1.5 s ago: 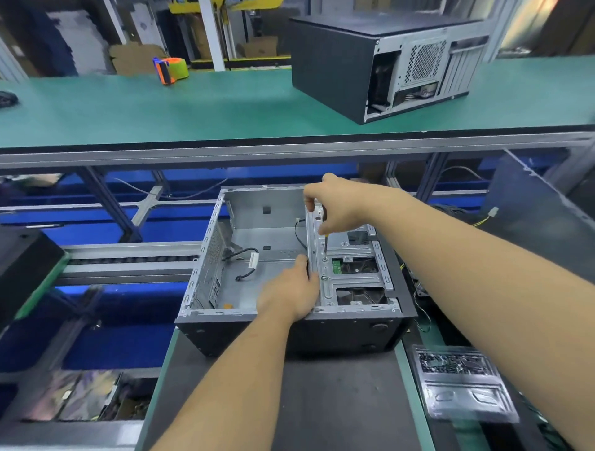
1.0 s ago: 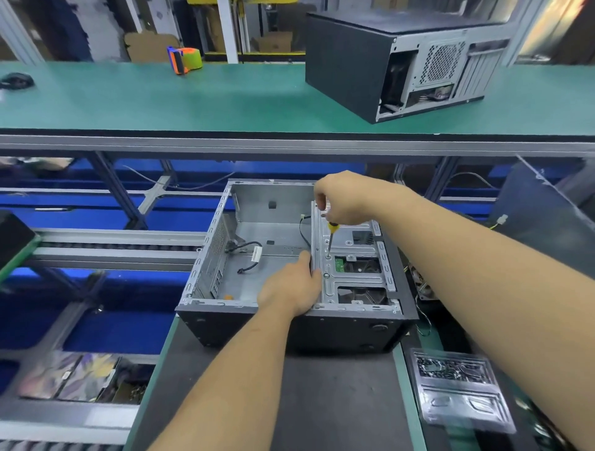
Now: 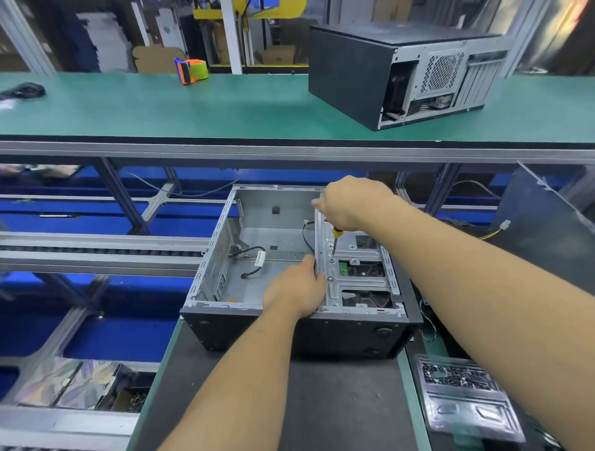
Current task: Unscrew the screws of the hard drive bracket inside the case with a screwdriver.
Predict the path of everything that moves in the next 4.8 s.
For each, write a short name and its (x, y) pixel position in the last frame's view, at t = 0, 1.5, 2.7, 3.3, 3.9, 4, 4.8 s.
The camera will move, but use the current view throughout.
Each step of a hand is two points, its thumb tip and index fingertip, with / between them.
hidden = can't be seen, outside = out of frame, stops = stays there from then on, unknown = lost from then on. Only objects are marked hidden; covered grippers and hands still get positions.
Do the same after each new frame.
yellow and black screwdriver: (337, 233) (337, 232) (339, 230) (334, 221) (325, 218) (337, 215) (364, 226)
left hand: (318, 270)/(311, 272) (318, 270)/(311, 272) (319, 270)/(311, 271) (319, 270)/(312, 269) (310, 260)/(307, 269) (304, 260)/(304, 269) (302, 262)/(300, 271)
right hand: (326, 208)/(340, 211) (342, 213)/(336, 213) (337, 207)/(339, 206) (329, 205)/(325, 192) (320, 201)/(321, 188) (332, 198)/(334, 187) (359, 214)/(366, 208)

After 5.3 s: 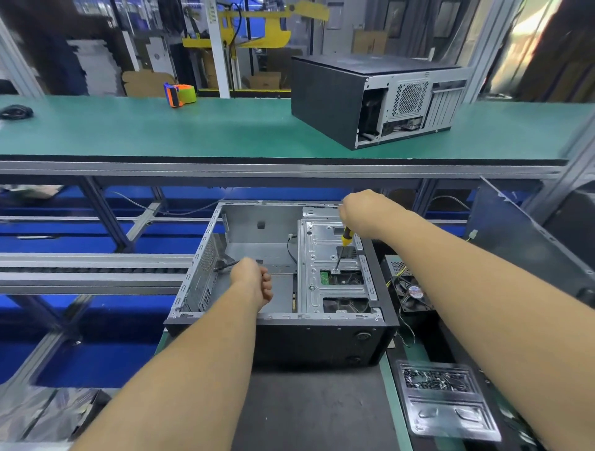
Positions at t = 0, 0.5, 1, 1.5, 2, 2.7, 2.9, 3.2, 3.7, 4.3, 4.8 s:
yellow and black screwdriver: (347, 237) (347, 237) (332, 243) (350, 240) (344, 241) (347, 239) (348, 238) (347, 239) (344, 239) (345, 238) (349, 240)
left hand: (254, 279)/(263, 272) (292, 277)/(286, 298) (299, 275)/(286, 298) stops
right hand: (355, 217)/(354, 221) (354, 211)/(358, 221) (322, 222)/(330, 228) (353, 214)/(361, 219) (342, 210)/(355, 221) (342, 219)/(343, 219) (335, 217)/(355, 222) (342, 212)/(355, 223) (341, 228)/(337, 223) (353, 232)/(335, 224) (351, 219)/(350, 220)

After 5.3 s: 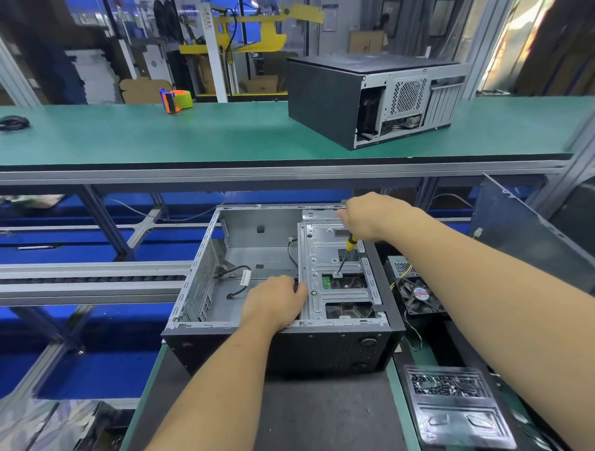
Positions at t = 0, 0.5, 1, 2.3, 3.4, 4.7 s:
right hand: (347, 220)/(352, 222) (349, 232)/(332, 226) (350, 226)/(341, 225) (354, 223)/(352, 224) (337, 217)/(353, 225) (338, 215)/(355, 224)

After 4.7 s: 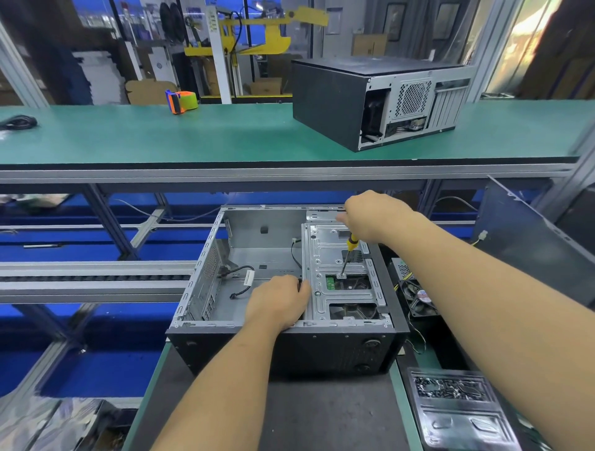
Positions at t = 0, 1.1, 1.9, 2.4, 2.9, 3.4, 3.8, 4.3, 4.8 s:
yellow and black screwdriver: (352, 243) (345, 230) (347, 228) (321, 233) (338, 253) (341, 269) (336, 271) (315, 298) (320, 295)
left hand: (303, 279)/(292, 303) (301, 277)/(291, 283) (309, 280)/(295, 278) (306, 272)/(295, 278) (269, 267)/(264, 267) (268, 282)/(280, 282) (289, 281)/(288, 298) (297, 289)/(291, 304) (305, 285)/(293, 307)
right hand: (343, 216)/(359, 225) (343, 214)/(343, 200) (345, 209)/(348, 198) (322, 210)/(325, 202) (340, 230)/(344, 223) (339, 244)/(343, 238) (330, 250)/(333, 241) (321, 268)/(316, 277) (315, 275)/(318, 281)

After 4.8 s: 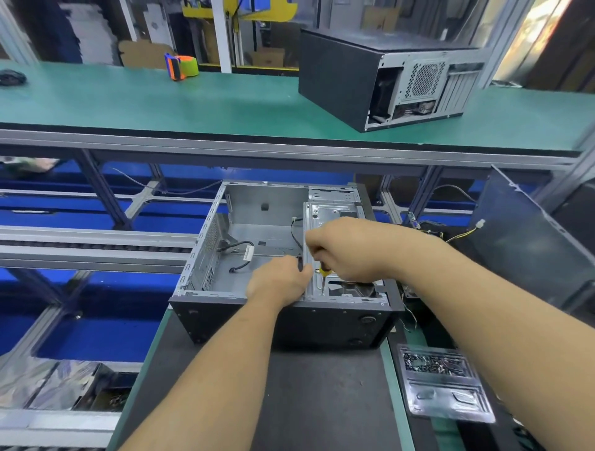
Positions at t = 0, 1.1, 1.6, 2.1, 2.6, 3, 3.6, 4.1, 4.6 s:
right hand: (320, 251)/(323, 258) (335, 239)/(345, 245) (308, 259)/(325, 246) (327, 257)/(315, 248) (328, 247)/(324, 246) (304, 245)/(335, 246) (307, 256)/(329, 247) (317, 268)/(311, 249) (331, 258)/(311, 252)

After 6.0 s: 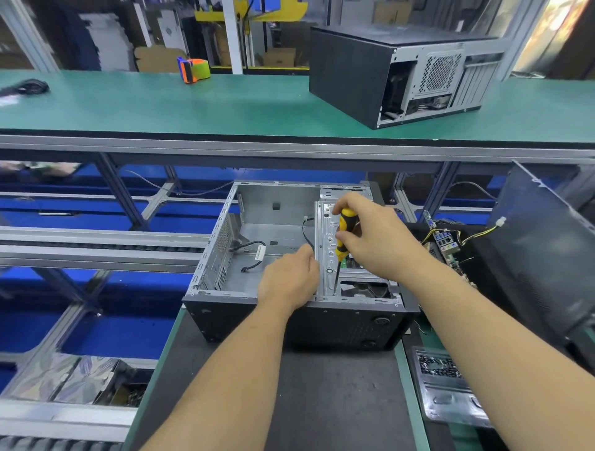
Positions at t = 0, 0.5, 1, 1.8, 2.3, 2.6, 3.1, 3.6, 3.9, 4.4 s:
yellow and black screwdriver: (342, 247) (345, 238) (344, 226) (387, 249) (386, 252) (383, 252) (381, 263) (370, 265) stops
left hand: (308, 254)/(305, 266) (314, 257)/(310, 266) (333, 267)/(320, 272) (282, 259)/(294, 254) (306, 260)/(304, 275) (311, 259)/(305, 275) (316, 262)/(303, 282) stops
right hand: (338, 231)/(334, 215) (344, 220)/(341, 204) (344, 208)/(343, 193) (387, 226)/(390, 214) (387, 230)/(390, 217) (377, 236)/(384, 223) (368, 231)/(398, 241) (356, 239)/(378, 249) (373, 257)/(354, 255) (374, 249)/(364, 250)

